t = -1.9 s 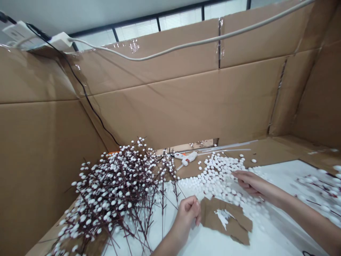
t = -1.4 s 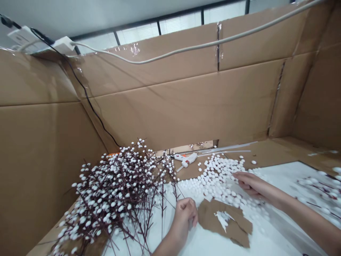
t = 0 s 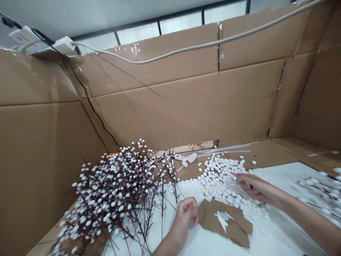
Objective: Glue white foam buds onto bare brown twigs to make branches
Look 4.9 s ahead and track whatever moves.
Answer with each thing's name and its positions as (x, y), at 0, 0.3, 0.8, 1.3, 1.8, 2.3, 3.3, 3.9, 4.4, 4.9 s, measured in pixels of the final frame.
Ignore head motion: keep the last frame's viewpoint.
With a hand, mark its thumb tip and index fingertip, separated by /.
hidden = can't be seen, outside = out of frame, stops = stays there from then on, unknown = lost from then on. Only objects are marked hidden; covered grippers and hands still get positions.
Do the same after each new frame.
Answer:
small bunch of white foam buds: hidden hidden hidden hidden (247, 174) (247, 174) (249, 173) (250, 172) (251, 172) (253, 172)
left hand: (196, 201)/(193, 216) (190, 198)/(186, 215) (188, 193)/(191, 204) (187, 195)/(188, 211) (192, 198)/(192, 219) (199, 208)/(199, 219) (198, 203)/(195, 215) (193, 196)/(194, 208) (194, 202)/(190, 215) (194, 197)/(195, 209)
right hand: (233, 175)/(242, 180) (233, 176)/(242, 181) (234, 176)/(242, 181) (234, 175)/(244, 180) (241, 170)/(247, 175) (242, 171)/(247, 175) (244, 169)/(249, 173) (245, 169)/(249, 172) (244, 168)/(248, 171) (248, 169)/(253, 172)

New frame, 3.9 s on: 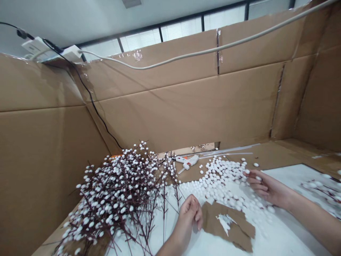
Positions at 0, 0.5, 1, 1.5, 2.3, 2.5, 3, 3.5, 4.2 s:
small bunch of white foam buds: (253, 175) (254, 174) (256, 175) (258, 175) (262, 172) (262, 174) (274, 240) (276, 250) (272, 252)
left hand: (195, 199)/(196, 211) (196, 205)/(192, 218) (196, 200)/(197, 212) (197, 200)/(191, 214) (201, 206)/(198, 215) (206, 211)/(200, 213) (218, 236)/(215, 246) (225, 255)/outside (219, 246)/outside
right hand: (247, 172)/(251, 175) (247, 170)/(251, 173) (250, 172)/(255, 175) (251, 171)/(254, 174) (254, 168)/(258, 170) (252, 168)/(258, 173) (258, 229)/(272, 240) (261, 241)/(270, 250) (255, 239)/(264, 247)

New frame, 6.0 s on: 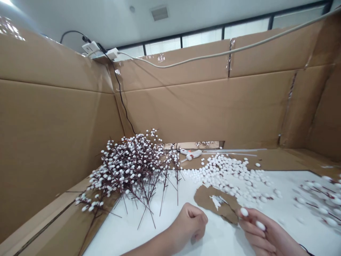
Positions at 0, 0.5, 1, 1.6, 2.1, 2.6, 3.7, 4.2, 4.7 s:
long-stemmed brown twig with white buds: (164, 185) (164, 185) (164, 185) (164, 185) (168, 172) (183, 163) (148, 135) (148, 130) (148, 135)
small bunch of white foam buds: (253, 218) (253, 219) (256, 222) (274, 211) (268, 214) (269, 216) (268, 217) stops
left hand: (206, 214)/(196, 236) (208, 210)/(202, 202) (200, 208)/(205, 206) (203, 225)/(208, 204) (187, 185)/(186, 186) (191, 165)/(191, 165) (135, 151)/(135, 153) (126, 143)/(129, 148) (125, 159)/(129, 164)
right hand: (242, 210)/(247, 218) (243, 212)/(250, 216) (245, 205)/(235, 198) (265, 187)/(261, 185) (259, 191)/(251, 192) (258, 191)/(254, 198) (253, 195)/(252, 203) (253, 195)/(252, 203) (251, 197)/(250, 203)

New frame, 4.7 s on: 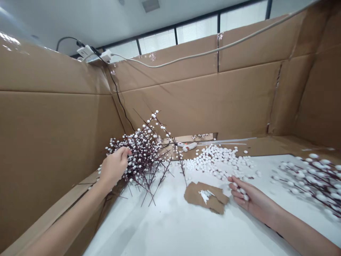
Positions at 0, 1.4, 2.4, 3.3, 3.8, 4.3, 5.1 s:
brown twig with short side shoots: (166, 134) (156, 188) (175, 190) (216, 206) (202, 207) (193, 175) (189, 174)
long-stemmed brown twig with white buds: (145, 132) (142, 173) (133, 153) (150, 192) stops
small cardboard strip: hidden hidden hidden hidden hidden (219, 196) (215, 189)
small bunch of white foam buds: (241, 191) (172, 151) (191, 151) hidden hidden hidden hidden
left hand: (126, 152)/(129, 156) (112, 205)/(114, 216) (108, 189)/(111, 200) (186, 204)/(198, 234) (200, 207)/(204, 228) (190, 191)/(189, 202) (183, 193)/(188, 203)
right hand: (230, 176)/(229, 181) (170, 157)/(170, 160) (186, 148)/(184, 151) (222, 186)/(211, 184) (210, 192)/(202, 188) (227, 174)/(227, 178) (215, 192)/(224, 204)

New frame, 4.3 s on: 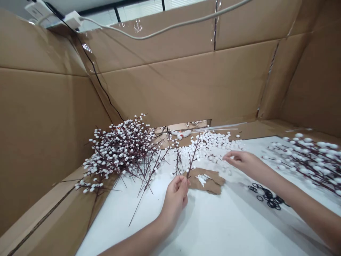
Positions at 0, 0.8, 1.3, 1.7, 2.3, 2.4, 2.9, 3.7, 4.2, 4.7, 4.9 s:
brown twig with short side shoots: (192, 161) (187, 161) (188, 163) (188, 163) (188, 163) (188, 163) (188, 164) (190, 159) (198, 161) stops
small cardboard strip: (216, 178) (212, 173) (211, 177) (210, 176) (208, 177) (207, 177) (207, 177) (208, 173) (208, 179) (205, 183) (205, 182)
left hand: (190, 177)/(189, 187) (182, 179)/(187, 188) (183, 180)/(188, 190) (183, 180)/(188, 190) (184, 180)/(188, 190) (184, 180)/(188, 190) (184, 179)/(188, 190) (183, 179)/(185, 190) (188, 180)/(187, 190) stops
right hand: (224, 157)/(224, 161) (213, 175)/(221, 185) (211, 176)/(217, 188) (211, 178)/(213, 187) (211, 179)/(214, 189) (210, 179)/(214, 189) (208, 180)/(218, 186) (205, 172)/(219, 180) (204, 178)/(216, 188) (203, 179)/(214, 191) (203, 179)/(214, 191)

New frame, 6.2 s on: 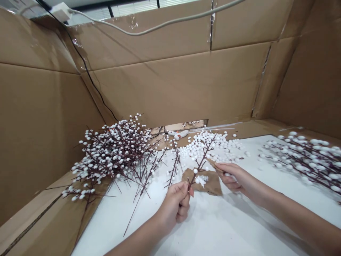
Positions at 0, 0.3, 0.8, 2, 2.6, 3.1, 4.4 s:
small cardboard strip: (214, 164) (214, 165) (213, 163) (222, 151) stops
right hand: (213, 164)/(223, 174) (213, 165)/(223, 174) (214, 162)/(224, 173) (223, 151)/(233, 162) stops

